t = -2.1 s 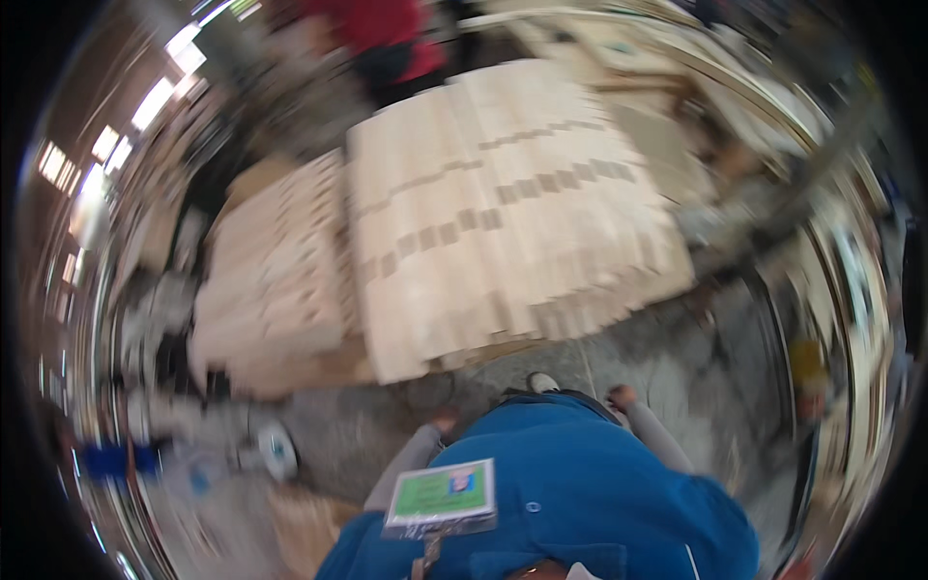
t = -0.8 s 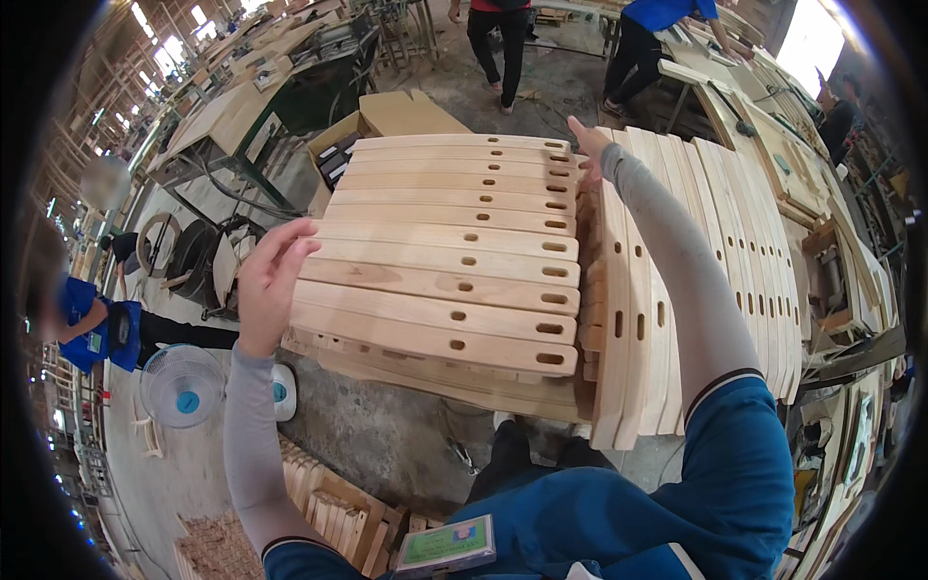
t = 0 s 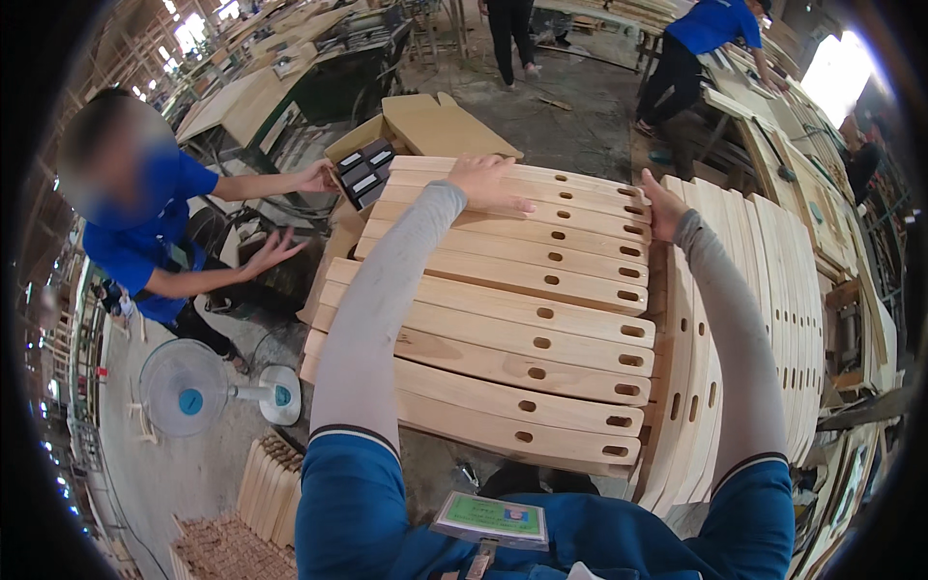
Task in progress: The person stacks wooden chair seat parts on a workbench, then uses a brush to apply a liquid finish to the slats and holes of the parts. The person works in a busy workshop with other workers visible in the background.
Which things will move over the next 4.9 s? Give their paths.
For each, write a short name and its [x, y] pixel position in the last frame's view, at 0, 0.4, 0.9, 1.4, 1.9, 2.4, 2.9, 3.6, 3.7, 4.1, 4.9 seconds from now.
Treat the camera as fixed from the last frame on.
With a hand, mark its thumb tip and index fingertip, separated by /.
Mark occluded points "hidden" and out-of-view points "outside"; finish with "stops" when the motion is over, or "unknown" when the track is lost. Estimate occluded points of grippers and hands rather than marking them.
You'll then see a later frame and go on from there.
bunch of three curved slotted wooden slats: [515, 188] [515, 190] [521, 185] [515, 164] [685, 185] [873, 340] [893, 331] [880, 330] [877, 327] [870, 310] hidden
left hand: [525, 216]/[504, 160] [509, 232]/[497, 163] [495, 218]/[505, 151] [471, 209]/[502, 127] [569, 192]/[634, 98] [780, 284]/[853, 239] unknown
right hand: [637, 170]/[613, 190] [636, 172]/[615, 192] [653, 147]/[626, 169] [666, 113]/[636, 136] [637, 237]/[663, 117] [796, 281]/[854, 243] [862, 313]/[893, 286] [864, 339]/[881, 307] [863, 337]/[880, 306] [859, 330]/[876, 303] [751, 339]/[757, 265]

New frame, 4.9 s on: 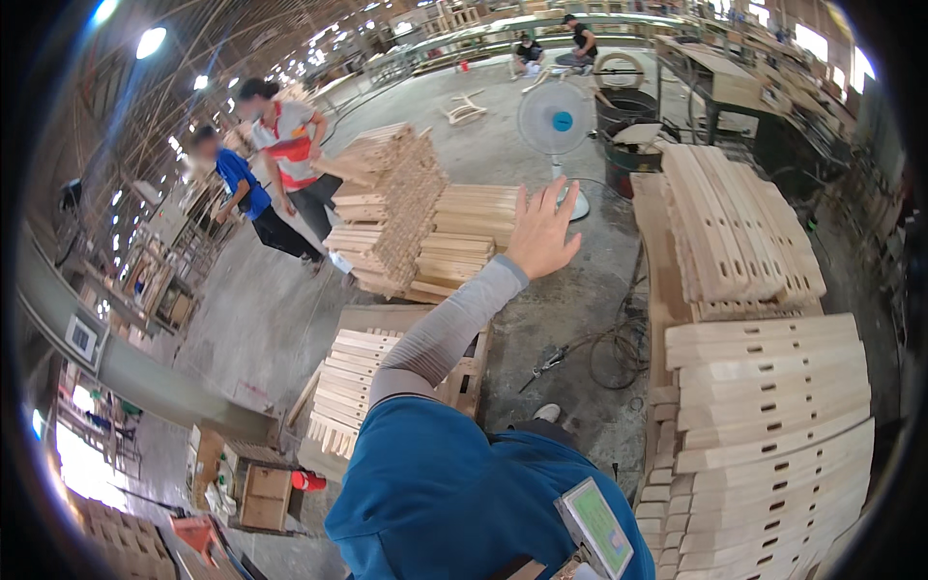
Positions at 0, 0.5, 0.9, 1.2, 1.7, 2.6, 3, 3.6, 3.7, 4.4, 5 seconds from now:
bunch of three curved slotted wooden slats: [745, 220] [745, 220] [745, 220] [745, 220] [745, 220] [745, 220] [775, 237] [770, 230] [776, 227] [842, 231] hidden
left hand: [575, 237]/[572, 184] [431, 248]/[412, 216] [369, 283]/[346, 260] [367, 296]/[344, 276] [407, 274]/[384, 253] [452, 240]/[440, 211] [445, 243]/[436, 214] unknown
right hand: [798, 430]/[845, 394] [715, 277]/[749, 235] [649, 212]/[674, 178] [640, 195]/[663, 165] [741, 207]/[771, 188] [773, 259]/[800, 229] [773, 269]/[793, 235] [753, 235]/[770, 201] [758, 237]/[775, 199] [832, 276]/[854, 202] unknown

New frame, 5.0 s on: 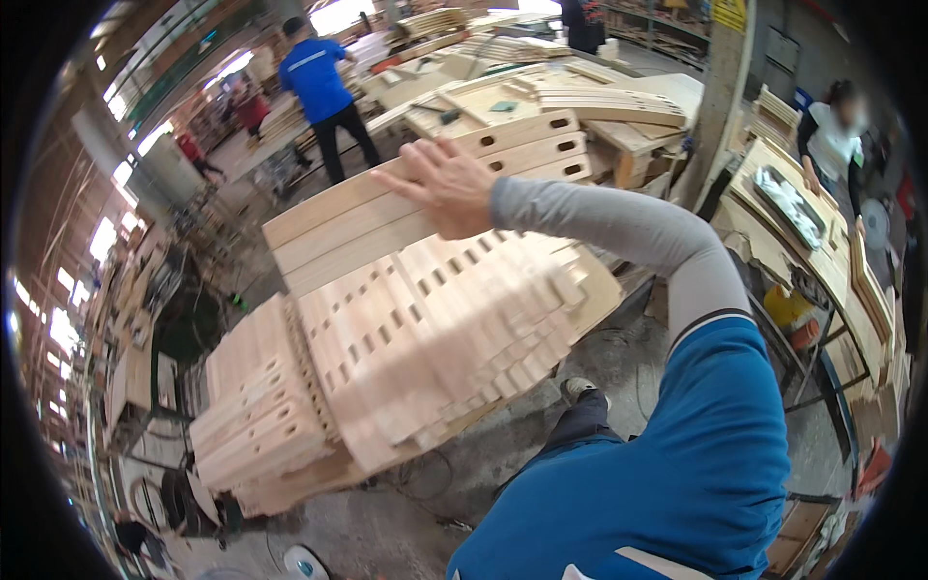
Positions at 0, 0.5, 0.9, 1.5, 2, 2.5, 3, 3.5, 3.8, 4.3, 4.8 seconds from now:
bunch of three curved slotted wooden slats: [428, 196] [553, 88] [612, 119] [616, 131] [607, 126] [605, 124] [605, 119] [617, 125] stops
left hand: [380, 568]/[342, 572] [487, 440]/[451, 438] [551, 398]/[518, 397] [553, 422]/[522, 428] [573, 445]/[547, 457] [573, 442]/[547, 456] [577, 440]/[552, 453] [550, 495]/[537, 494] [528, 481]/[506, 479] [699, 153]/[682, 149] [709, 111]/[703, 115]
right hand: [436, 205]/[378, 167] [546, 108]/[525, 64] [621, 138]/[597, 92] [620, 151]/[599, 111] [625, 145]/[602, 106] [623, 140]/[602, 98] [590, 123]/[561, 85] [422, 120]/[375, 84] [334, 126]/[310, 105] [364, 99]/[364, 106] [406, 93]/[390, 78]

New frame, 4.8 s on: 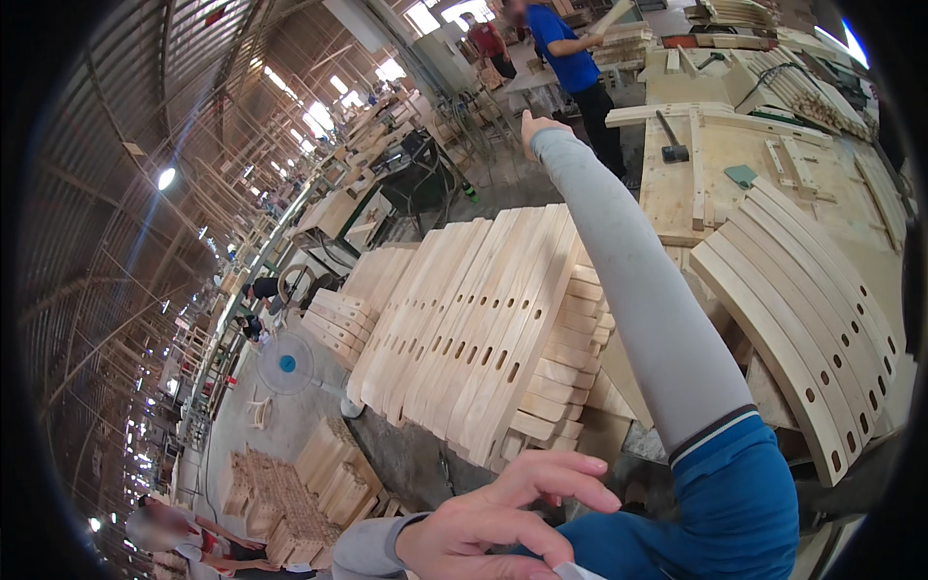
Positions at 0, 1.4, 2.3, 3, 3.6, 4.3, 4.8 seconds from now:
left hand: outside/[559, 575] outside outside outside unknown
right hand: [535, 137]/[533, 108] [542, 129]/[545, 121] [542, 443]/[553, 450] [600, 441]/[610, 447] [606, 436]/[615, 442] stops

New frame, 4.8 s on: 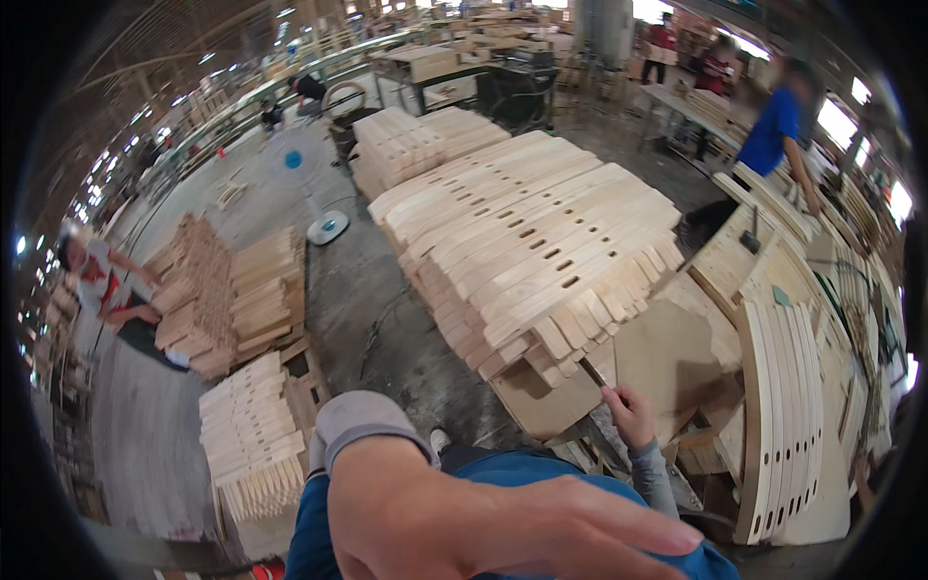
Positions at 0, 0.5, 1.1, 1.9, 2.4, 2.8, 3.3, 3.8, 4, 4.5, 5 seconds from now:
right hand: [605, 393]/[606, 403] [605, 395]/[606, 404] [597, 393]/[598, 401] [605, 393]/[606, 402] [601, 393]/[602, 401] [602, 394]/[603, 403] [599, 393]/[600, 400] [575, 397]/[577, 403] stops

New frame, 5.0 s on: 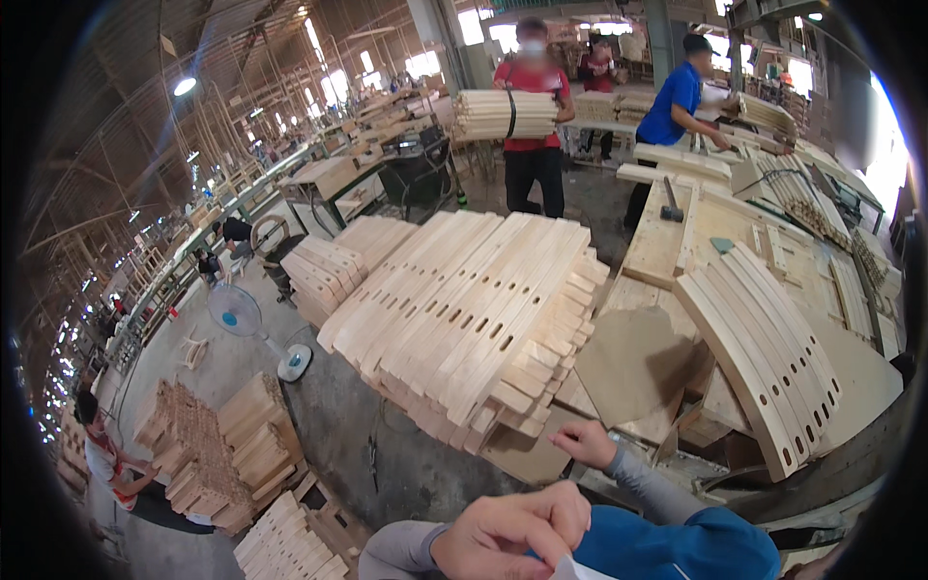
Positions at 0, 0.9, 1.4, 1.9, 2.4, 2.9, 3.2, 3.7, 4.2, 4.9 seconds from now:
bunch of three curved slotted wooden slats: [780, 338] [784, 334] [793, 330] [801, 341] [799, 333] [805, 333] [801, 334] [793, 333] [792, 341] [798, 339]
bunch of three curved slotted wooden slats: [742, 360] [749, 361] [763, 355] [773, 357] [774, 352] [780, 350] [774, 351] [766, 348] [763, 354] [773, 356]
left hand: outside/[566, 579] [723, 393]/[703, 372] [771, 369]/[744, 333] [794, 387]/[768, 358] [796, 412]/[775, 377] [797, 447]/[782, 402] [796, 443]/[777, 401] [792, 442]/[772, 399] [789, 462]/[771, 413] [785, 460]/[773, 413]
right hand: [551, 439]/[558, 442] [784, 287]/[802, 288] [804, 299]/[815, 315] [816, 301]/[826, 321] [815, 302]/[828, 327] [817, 305]/[832, 326] [812, 304]/[827, 326] [807, 301]/[814, 316] [810, 309]/[824, 330] [814, 332]/[814, 302]

